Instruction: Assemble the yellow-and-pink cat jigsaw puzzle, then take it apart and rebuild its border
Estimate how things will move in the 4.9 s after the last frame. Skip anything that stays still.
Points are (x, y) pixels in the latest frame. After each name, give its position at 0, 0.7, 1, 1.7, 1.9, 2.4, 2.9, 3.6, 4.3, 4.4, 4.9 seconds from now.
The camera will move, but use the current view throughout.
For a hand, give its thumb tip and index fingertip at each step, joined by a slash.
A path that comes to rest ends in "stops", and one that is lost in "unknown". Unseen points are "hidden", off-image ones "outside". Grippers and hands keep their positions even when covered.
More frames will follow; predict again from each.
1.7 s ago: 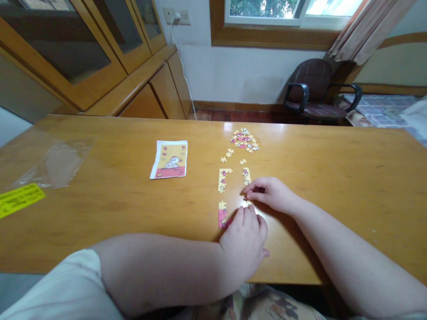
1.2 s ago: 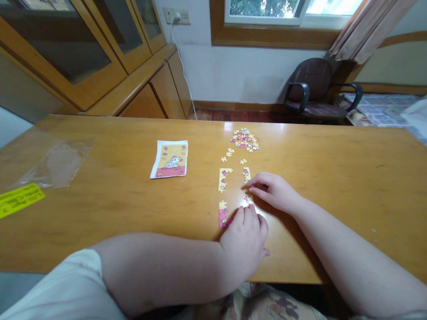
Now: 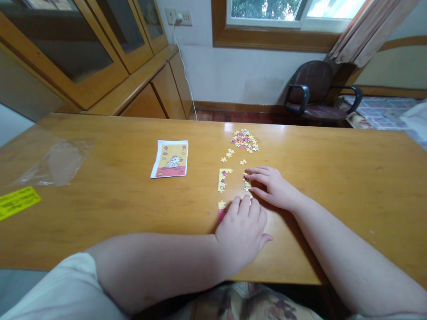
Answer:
left hand: (272, 236)/(260, 210) (220, 193)/(227, 173) (219, 192)/(224, 177) (223, 185)/(226, 175) (222, 170)/(221, 160) (219, 160)/(224, 155) (217, 153)/(222, 148) (227, 161)/(228, 162) (231, 165)/(228, 163) (231, 166)/(228, 164) (231, 164)/(231, 159)
right hand: (252, 188)/(244, 179) (253, 180)/(247, 176) stops

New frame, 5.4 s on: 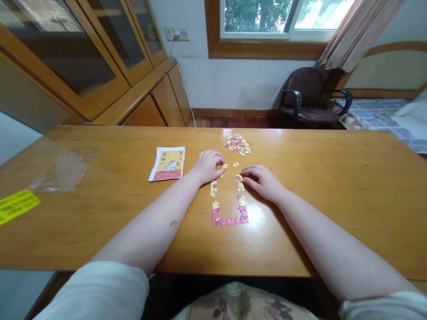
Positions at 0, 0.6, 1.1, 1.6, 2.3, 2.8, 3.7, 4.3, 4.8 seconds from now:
yellow jigsaw edge piece: (225, 165) (235, 173) (241, 175) (245, 174) (242, 178) (239, 190) stops
left hand: (225, 168)/(224, 166) (234, 177)/(234, 173) (240, 177)/(244, 174) (219, 174)/(220, 171) (224, 188)/(224, 184) (249, 226)/(244, 211) (248, 225)/(243, 216) stops
right hand: (244, 178)/(240, 176) (243, 178)/(239, 177) (244, 179)/(243, 181) (248, 175)/(248, 176) (247, 179)/(242, 179) (241, 190)/(239, 191) (242, 190)/(240, 191) stops

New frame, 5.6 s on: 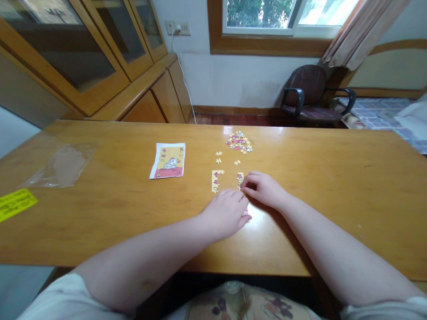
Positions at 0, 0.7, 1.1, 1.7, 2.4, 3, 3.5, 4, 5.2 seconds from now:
yellow jigsaw edge piece: (219, 161) (218, 161) (214, 163) (213, 163) (210, 164) (209, 170) (230, 185) (233, 187) (219, 191)
left hand: (250, 218)/(243, 209) (211, 166)/(220, 159) (211, 165)/(217, 161) (217, 178)/(218, 172) (206, 165)/(213, 163) (207, 171)/(207, 169) (228, 186)/(229, 184) (234, 189)/(233, 187) (219, 182)/(222, 174)
right hand: (244, 188)/(243, 190) (245, 180)/(246, 183) (245, 179)/(245, 183) (245, 179)/(246, 183) (245, 180)/(245, 183) (245, 180)/(245, 183) (240, 188)/(238, 186) (238, 189)/(235, 189) (224, 192)/(223, 195)

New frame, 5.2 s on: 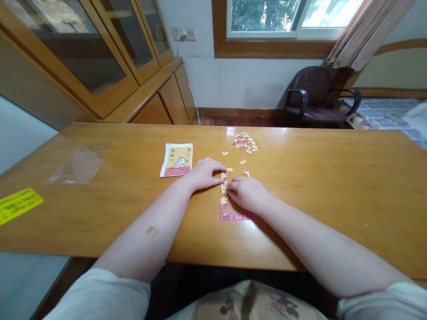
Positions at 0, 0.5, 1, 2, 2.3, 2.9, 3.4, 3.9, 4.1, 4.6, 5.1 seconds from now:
yellow jigsaw edge piece: (226, 188) (238, 172) stops
yellow jigsaw edge piece: (225, 153) (225, 153) (225, 153) (225, 153) (225, 153) (225, 153) (225, 153) (225, 153) (225, 153) (226, 153) (219, 161)
left hand: (225, 180)/(228, 172) (225, 181)/(228, 172) (225, 180)/(229, 172) (227, 177)/(231, 174) (227, 177)/(230, 173) (228, 177)/(231, 172) (229, 180)/(234, 175) (225, 180)/(229, 175) (226, 180)/(229, 175) (225, 168)/(226, 154) (217, 163)/(221, 161)
right hand: (230, 190)/(229, 193) (242, 173)/(242, 176) (236, 174)/(237, 173) (237, 172)/(236, 173) (238, 172)/(236, 171) (251, 162)/(247, 162) (246, 169)/(246, 170) (249, 162)/(246, 162) (246, 163)/(248, 164) (249, 162)/(244, 161) (248, 160)/(245, 161)

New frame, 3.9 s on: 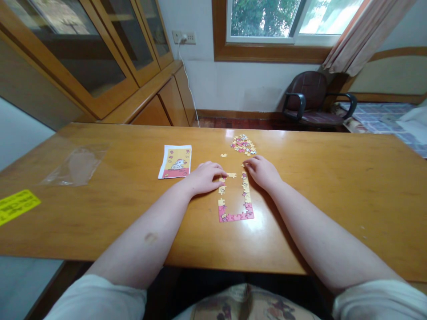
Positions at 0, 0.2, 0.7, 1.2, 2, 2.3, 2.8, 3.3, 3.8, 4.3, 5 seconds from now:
yellow jigsaw edge piece: (223, 156) (223, 156) (224, 155) (217, 163) (218, 162) (231, 168) (235, 169) (237, 173) stops
left hand: (223, 183)/(227, 178) (224, 182)/(227, 178) (223, 170)/(224, 157) (215, 165)/(219, 163) (217, 163)/(217, 160) (231, 168)/(227, 168) (236, 172)/(233, 172) (230, 175)/(232, 173) (233, 180)/(237, 175) (233, 182)/(238, 175) (235, 184)/(239, 175)
right hand: (247, 164)/(244, 165) (244, 165)/(246, 167) (247, 164)/(243, 163) (246, 163)/(243, 164) (244, 165)/(240, 166) (236, 173)/(235, 168) (238, 172)/(236, 170) (242, 176)/(241, 174) (246, 172)/(245, 172) stops

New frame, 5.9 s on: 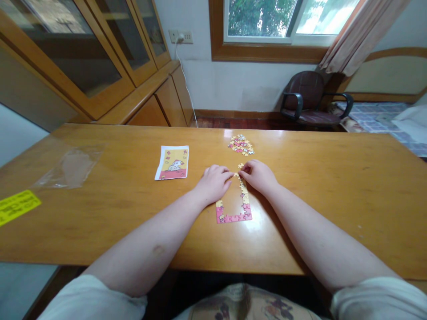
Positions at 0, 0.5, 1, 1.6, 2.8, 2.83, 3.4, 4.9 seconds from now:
yellow jigsaw edge piece: (240, 165) (241, 164) (249, 164) (249, 167) (230, 185) (226, 189) (218, 194) (218, 197)
left hand: (231, 180)/(235, 176) (221, 185)/(223, 181) (218, 203)/(217, 190) (219, 188)/(220, 179) (217, 186)/(212, 180) stops
right hand: (240, 172)/(243, 173) (245, 166)/(240, 166) (250, 164)/(250, 165) (250, 168)/(252, 170) (234, 185)/(236, 185) (232, 188)/(233, 188) (221, 195)/(223, 196) (220, 205)/(222, 205)

